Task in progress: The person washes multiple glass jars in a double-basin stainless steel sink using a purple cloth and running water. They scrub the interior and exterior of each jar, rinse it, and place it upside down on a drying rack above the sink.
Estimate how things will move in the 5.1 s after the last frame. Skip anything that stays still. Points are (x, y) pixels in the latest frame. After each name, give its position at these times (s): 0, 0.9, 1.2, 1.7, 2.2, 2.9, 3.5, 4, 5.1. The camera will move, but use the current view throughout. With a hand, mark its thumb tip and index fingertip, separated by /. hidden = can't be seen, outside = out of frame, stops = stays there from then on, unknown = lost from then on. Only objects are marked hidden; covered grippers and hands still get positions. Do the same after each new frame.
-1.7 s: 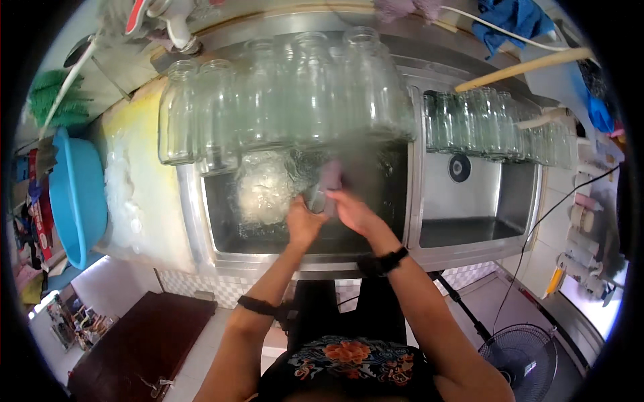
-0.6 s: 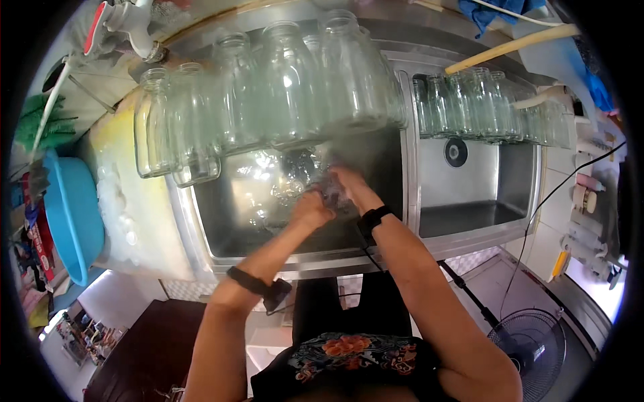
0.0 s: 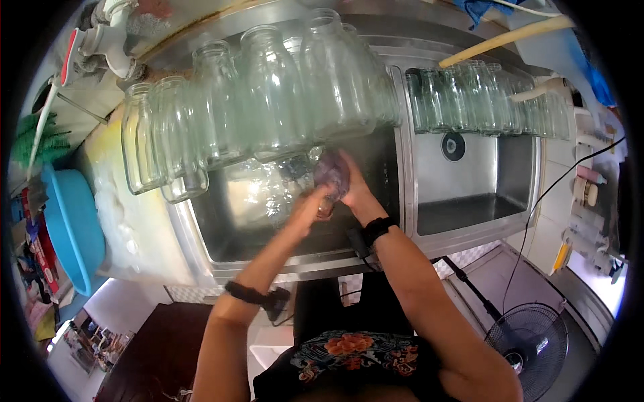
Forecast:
purple cloth: (331, 171) (322, 196) (336, 207) (354, 218) hidden hidden (355, 215) (358, 201) (330, 179)
small clear glass jar: (326, 197) (313, 177) (324, 191) (327, 206) (523, 163) (537, 90) hidden hidden hidden
left hand: (319, 186)/(322, 188) (312, 154)/(317, 160) (310, 162)/(323, 167) (323, 179)/(339, 188) (545, 119)/(530, 119) (544, 81)/(537, 83) (316, 179)/(311, 174) (245, 146)/(253, 147) (333, 219)/(322, 211)
right hand: (337, 157)/(329, 160) (322, 205)/(325, 175) (330, 217)/(335, 181) (360, 222)/(362, 216) (350, 231)/(351, 226) (343, 234)/(341, 229) (356, 203)/(351, 202) (368, 190)/(357, 186) (325, 174)/(326, 173)

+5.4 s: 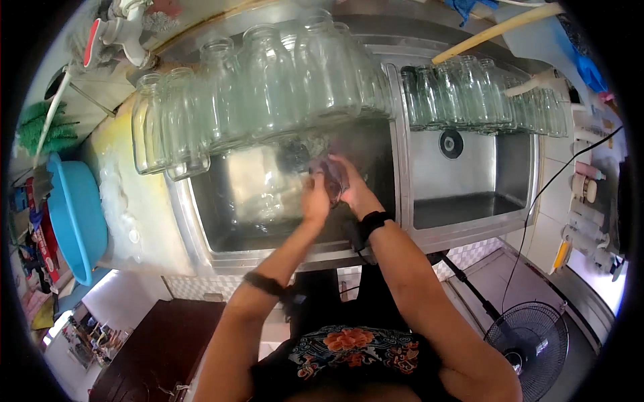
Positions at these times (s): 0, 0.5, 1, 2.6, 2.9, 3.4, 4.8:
purple cloth: (331, 175) (329, 182) (338, 188) hidden hidden (350, 203) (317, 172)
small clear glass jar: (328, 183) (322, 173) (318, 197) (527, 91) hidden hidden hidden
left hand: (324, 175)/(324, 174) (322, 147)/(330, 158) (311, 170)/(325, 180) (534, 80)/(515, 79) (542, 160)/(534, 151) (279, 187)/(267, 183) (319, 192)/(304, 181)
right hand: (336, 157)/(330, 158) (321, 200)/(326, 180) (340, 191)/(343, 180) (345, 222)/(341, 214) (349, 232)/(348, 226) (362, 187)/(352, 193) (313, 158)/(313, 156)

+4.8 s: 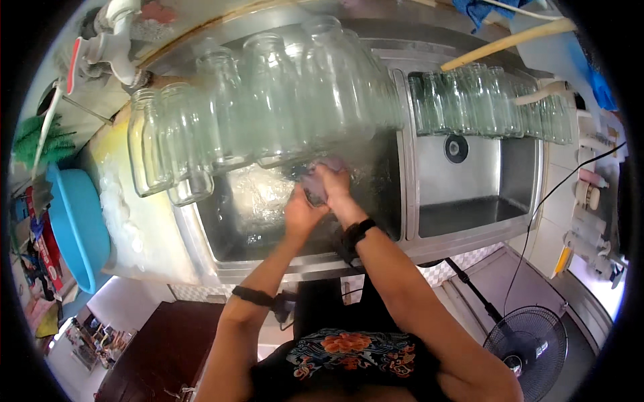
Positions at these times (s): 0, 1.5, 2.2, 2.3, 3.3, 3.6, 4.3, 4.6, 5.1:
purple cloth: (322, 179) (330, 208) (349, 232) (349, 230) (355, 217) (357, 213) (362, 202) (372, 194) (306, 175)
small clear glass jar: (314, 191) (320, 191) (347, 198) (436, 180) hidden hidden hidden hidden hidden
small clear glass jar: hidden hidden hidden hidden hidden hidden hidden (258, 194) (310, 201)
left hand: (325, 200)/(309, 188) (315, 167)/(327, 176) (342, 169)/(357, 183) (447, 142)/(440, 150) (556, 117)/(539, 99) (467, 207)/(466, 185) (275, 218)/(267, 202) (268, 202)/(249, 187) (327, 210)/(321, 201)
right hand: (318, 164)/(318, 162) (327, 221)/(332, 186) (359, 235)/(357, 226) (361, 232)/(360, 221) (344, 226)/(346, 214) (363, 214)/(362, 211) (384, 192)/(368, 182) (391, 183)/(374, 174) (312, 175)/(321, 160)

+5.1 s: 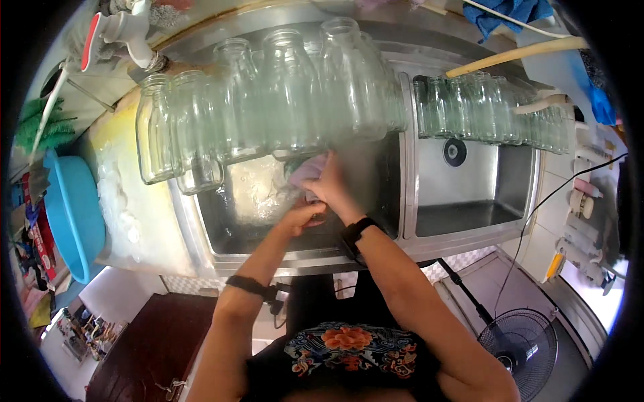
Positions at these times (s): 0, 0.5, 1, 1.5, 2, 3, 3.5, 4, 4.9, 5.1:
purple cloth: (308, 171) (334, 163) (327, 175) (318, 189) (346, 184) hidden hidden (343, 211) (358, 181) (326, 167)
small clear glass jar: (311, 196) (330, 182) (322, 177) (315, 173) (329, 200) (516, 122) (520, 118) hidden hidden hidden
small clear glass jar: hidden hidden hidden hidden hidden hidden hidden hidden (317, 169) (325, 189)
left hand: (327, 205)/(321, 197) (339, 202)/(331, 196) (329, 156)/(314, 154) (315, 152)/(325, 162) (317, 176)/(328, 181) (533, 106)/(521, 104) (541, 111)/(522, 101) (320, 183)/(314, 179) (335, 182)/(317, 178) (341, 204)/(319, 191)
right hand: (314, 171)/(324, 156) (336, 159)/(334, 161) (328, 166)/(319, 170) (324, 202)/(331, 187) (350, 172)/(361, 173) (350, 232)/(359, 224) (343, 234)/(350, 222) (355, 222)/(361, 213) (363, 184)/(353, 174) (331, 164)/(329, 162)

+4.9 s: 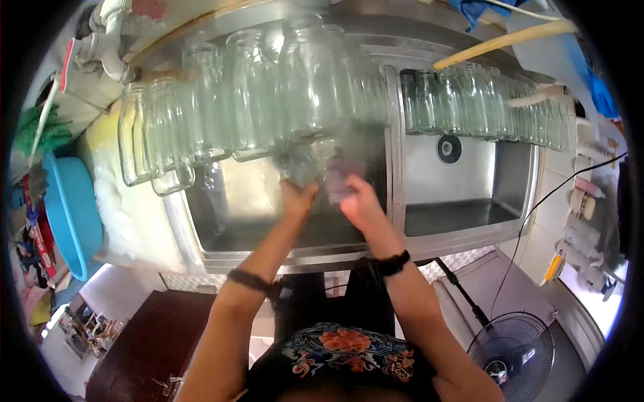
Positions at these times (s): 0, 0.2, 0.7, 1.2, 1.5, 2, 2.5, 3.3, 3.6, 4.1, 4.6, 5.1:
purple cloth: (342, 179) (310, 165) (324, 176) (329, 170) (321, 204) (320, 209) (339, 199) stops
small clear glass jar: (300, 168) (307, 188) (319, 197) (318, 191) (321, 199) (302, 194) (307, 244) (306, 396) (321, 346) (287, 359) (294, 348) (156, 333)
left hand: (318, 180)/(301, 178) (323, 203)/(301, 191) (323, 201)/(324, 201) (310, 170)/(299, 160) (324, 163)/(329, 161) (292, 163)/(291, 164) (273, 213)/(285, 197) outside/(342, 348) (327, 350)/(298, 258) outside/(263, 263) (302, 360)/(274, 248) (106, 374)/(138, 246)
right hand: (343, 182)/(333, 173) (312, 163)/(311, 161) (327, 162)/(320, 163) (314, 175)/(305, 174) (317, 210)/(311, 201) (332, 215)/(335, 186) (311, 271)/(315, 219) (380, 401)/(386, 388) (390, 350)/(408, 339) (394, 380)/(429, 356) (378, 347)/(407, 358) (359, 300)/(366, 289)

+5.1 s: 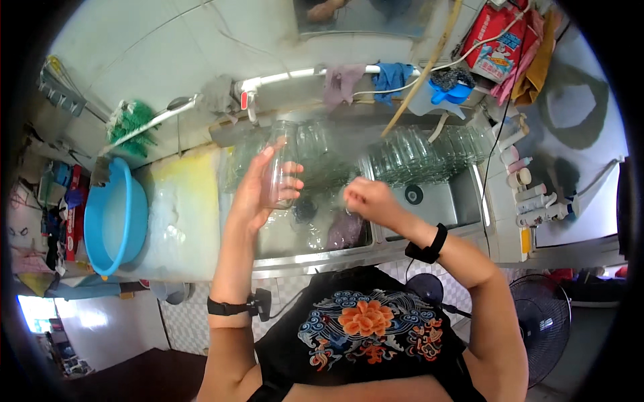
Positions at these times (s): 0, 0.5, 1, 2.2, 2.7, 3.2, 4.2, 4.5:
small clear glass jar: (281, 166) (293, 222) (268, 226) (422, 172) (469, 174) (458, 170) (436, 150) (437, 151)
short beige faucet hose: (439, 128) (439, 128) (439, 128) (439, 128) (436, 124) (438, 138) (429, 134) (427, 135)
left hand: (271, 150)/(286, 146) (280, 207)/(301, 205) (273, 228)/(264, 213) (423, 196)/(416, 173) (435, 132)/(433, 132) (436, 133)/(433, 136) (429, 133)/(424, 133) (424, 135)/(412, 133)
right hand: (349, 203)/(352, 201) (315, 218)/(315, 217) (280, 209)/(281, 216) (422, 182)/(415, 177) (469, 175)/(464, 172) (454, 182)/(464, 174) (425, 150)/(437, 141) (429, 151)/(439, 140)

